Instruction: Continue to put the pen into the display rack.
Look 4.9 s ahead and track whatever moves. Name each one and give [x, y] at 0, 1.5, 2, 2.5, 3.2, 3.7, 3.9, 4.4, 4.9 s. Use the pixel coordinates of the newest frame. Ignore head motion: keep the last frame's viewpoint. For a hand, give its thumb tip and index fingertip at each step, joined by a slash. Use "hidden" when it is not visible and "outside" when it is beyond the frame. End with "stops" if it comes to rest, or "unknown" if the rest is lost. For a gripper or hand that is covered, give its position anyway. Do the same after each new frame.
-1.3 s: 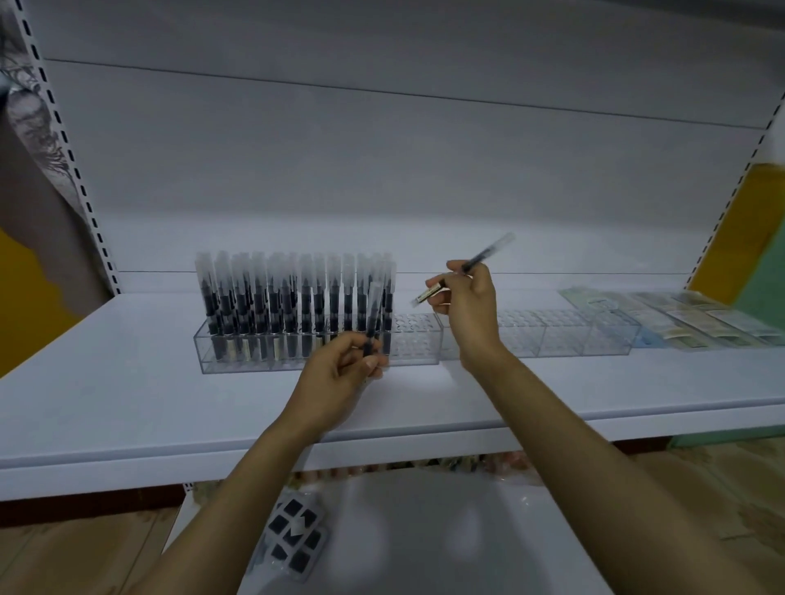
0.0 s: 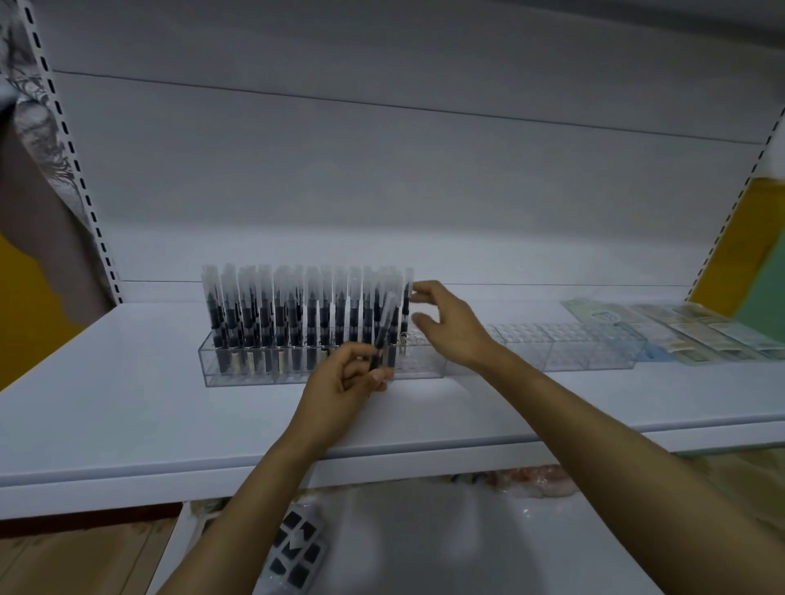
black pen with clear cap: [381, 335] [464, 326] [432, 295] [405, 322] [407, 324] hidden hidden hidden hidden
left hand: [381, 367]/[381, 354] [312, 391]/[303, 355] [319, 391]/[304, 351] [317, 392]/[305, 352] [300, 381]/[297, 351] outside outside outside outside
right hand: [417, 313]/[413, 290] [445, 328]/[447, 319] [416, 302]/[424, 300] [394, 326]/[414, 329] [411, 356]/[420, 337] outside/[419, 574] outside outside outside

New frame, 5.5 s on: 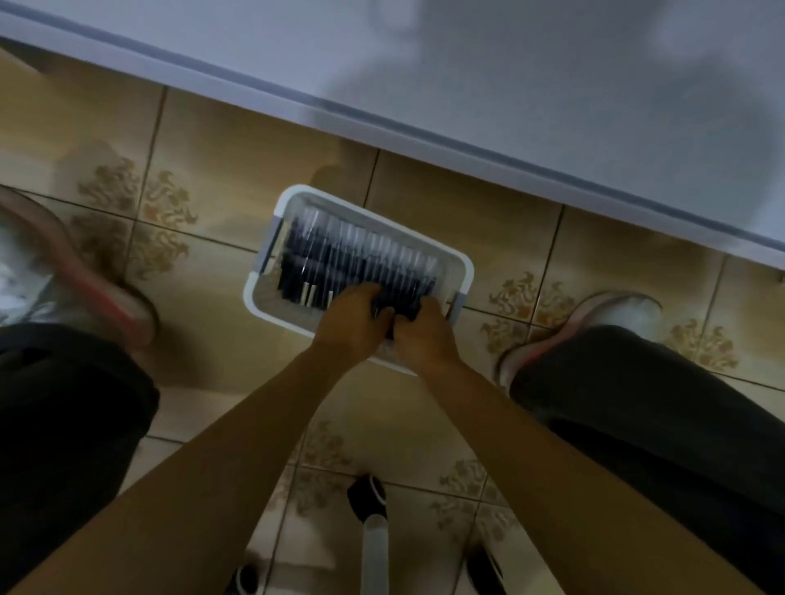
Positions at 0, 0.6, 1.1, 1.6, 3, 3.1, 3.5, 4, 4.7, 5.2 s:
bunch of black pens: hidden [407, 293] [410, 295] [389, 287] [375, 359] [380, 422] hidden hidden hidden hidden
left hand: [388, 309]/[379, 301] [408, 324]/[384, 285] [408, 311]/[390, 297] [396, 291]/[380, 288] [409, 354]/[439, 345] [428, 431]/[461, 416] unknown
right hand: [400, 313]/[411, 305] [430, 273]/[403, 280] [435, 269]/[404, 279] [442, 259]/[405, 280] [354, 323]/[341, 328] [317, 377]/[308, 372] unknown

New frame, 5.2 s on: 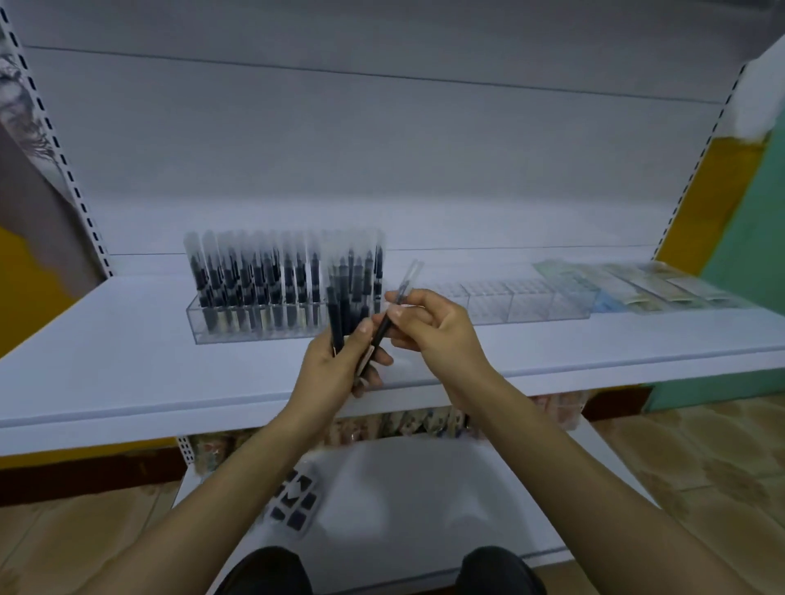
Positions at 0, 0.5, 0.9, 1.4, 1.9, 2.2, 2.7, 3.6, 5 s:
bunch of black pens: [351, 301] [348, 285] [337, 284] [338, 288] [335, 285] [339, 286] [333, 282] [332, 284] [338, 287]
black pen with clear cap: [388, 319] [426, 244] [386, 267] [380, 278] [379, 274] [379, 274] [374, 273] [374, 273] hidden
black pen with clear cap: hidden hidden hidden hidden hidden hidden hidden [419, 256] [387, 270]
left hand: [369, 317]/[387, 320] [355, 315]/[358, 322] [345, 309]/[349, 324] [347, 312]/[344, 329] [344, 308]/[340, 326] [346, 310]/[344, 324] [340, 302]/[344, 324] [341, 303]/[343, 315] [341, 309]/[347, 321]
right hand: [394, 308]/[387, 303] [429, 241]/[436, 235] [395, 255]/[394, 256] [381, 275]/[386, 267] [379, 279]/[387, 267] [377, 280]/[386, 270] [381, 284]/[391, 270] [417, 255]/[413, 252] [384, 277]/[389, 270]

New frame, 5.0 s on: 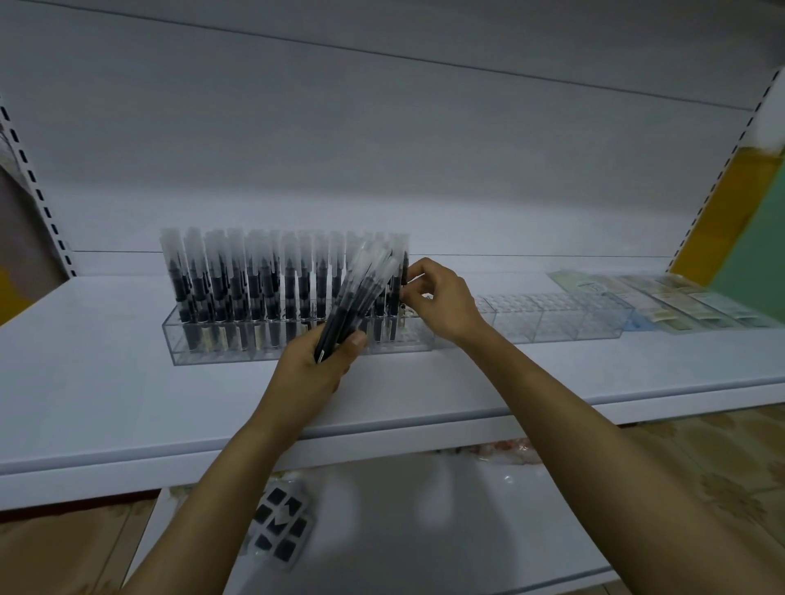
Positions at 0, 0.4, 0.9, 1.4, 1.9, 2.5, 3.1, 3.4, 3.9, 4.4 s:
bunch of black pens: [351, 303] [353, 303] [353, 302] [340, 298] [354, 304] [346, 302] [345, 301] [344, 302] [347, 302] [335, 298]
black pen with clear cap: hidden hidden hidden [366, 296] [393, 317] [449, 248] [416, 281] stops
left hand: [356, 330]/[361, 344] [357, 331]/[361, 344] [358, 329]/[361, 343] [346, 317]/[363, 342] [366, 334]/[381, 335] [359, 330]/[361, 354] [358, 330]/[362, 348] [355, 328]/[363, 348] [357, 330]/[361, 349] [343, 318]/[360, 342]
right hand: [400, 289]/[406, 282] [403, 289]/[405, 288] [405, 291]/[404, 290] [414, 281]/[409, 271] [379, 336]/[370, 331] [451, 250]/[449, 249] [413, 289]/[419, 284] [413, 289]/[425, 287] [412, 289]/[425, 288] [422, 285]/[427, 277]

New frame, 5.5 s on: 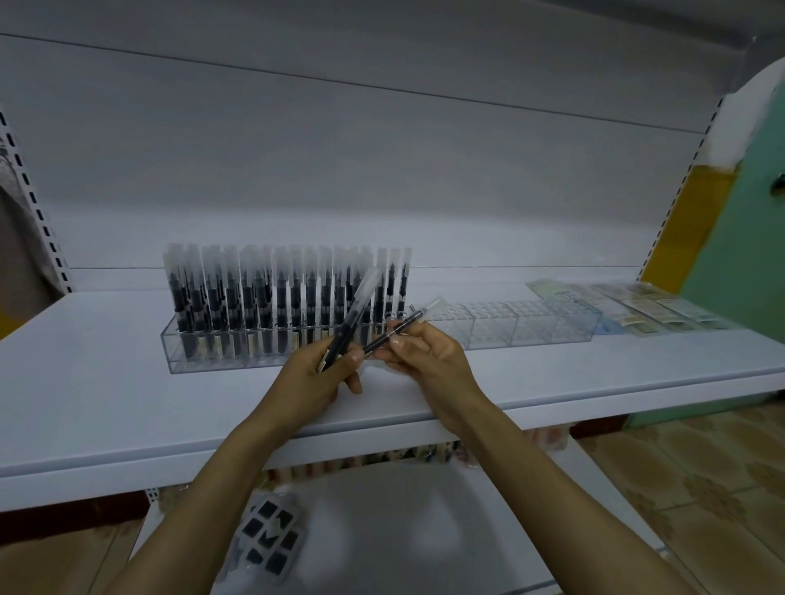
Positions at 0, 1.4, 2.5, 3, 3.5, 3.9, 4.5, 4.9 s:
bunch of black pens: [350, 319] [338, 310] [341, 317] [343, 318] [343, 318] [339, 317] [337, 312] [334, 310]
black pen with clear cap: [400, 328] [392, 296] hidden hidden hidden hidden hidden hidden
black pen with clear cap: hidden hidden [422, 299] [423, 265] [407, 286] [406, 284] [403, 295] [402, 290]
left hand: [357, 348]/[363, 357] [337, 328]/[358, 343] [345, 334]/[362, 341] [346, 335]/[363, 340] [347, 335]/[363, 341] [344, 333]/[362, 339] [342, 331]/[360, 337] [340, 331]/[358, 343]
right hand: [391, 340]/[388, 335] [390, 299]/[396, 298] [422, 300]/[437, 290] [423, 270]/[424, 253] [409, 291]/[415, 272] [409, 293]/[415, 272] [402, 299]/[410, 284] [410, 296]/[423, 283]

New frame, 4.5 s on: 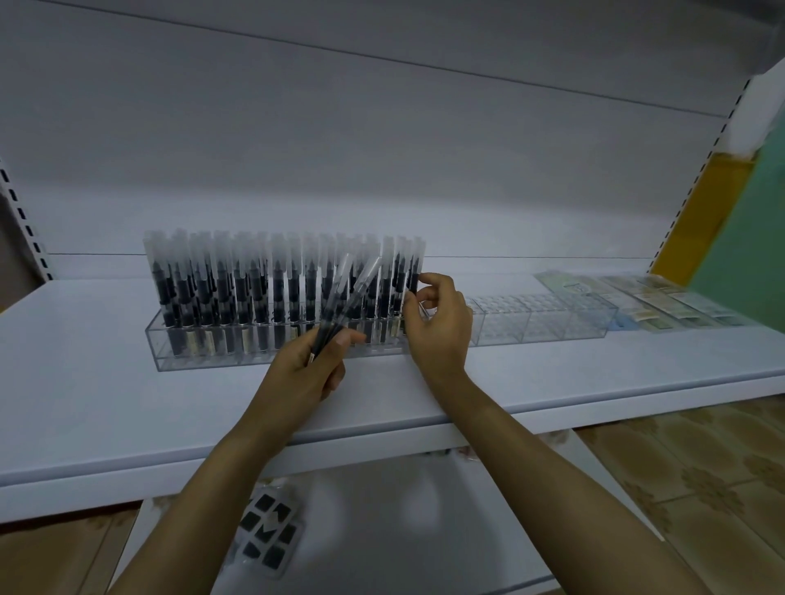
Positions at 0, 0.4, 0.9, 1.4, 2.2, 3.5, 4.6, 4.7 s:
black pen with clear cap: hidden hidden [380, 315] [391, 323] [409, 256] [414, 277] hidden hidden
black pen with clear cap: hidden hidden [351, 317] [354, 316] [345, 318] [382, 327] [418, 285] [415, 284]
left hand: [344, 328]/[363, 334] [342, 328]/[362, 341] [346, 329]/[356, 359] [348, 332]/[358, 349] [348, 353]/[343, 354] [365, 366]/[367, 346] [228, 359]/[146, 312] [227, 359]/[145, 311]
right hand: [408, 292]/[417, 276] [417, 289]/[432, 275] [371, 324]/[359, 326] [384, 327]/[382, 321] [403, 259]/[415, 255] [367, 348]/[367, 340] [411, 285]/[424, 288] [407, 283]/[421, 287]

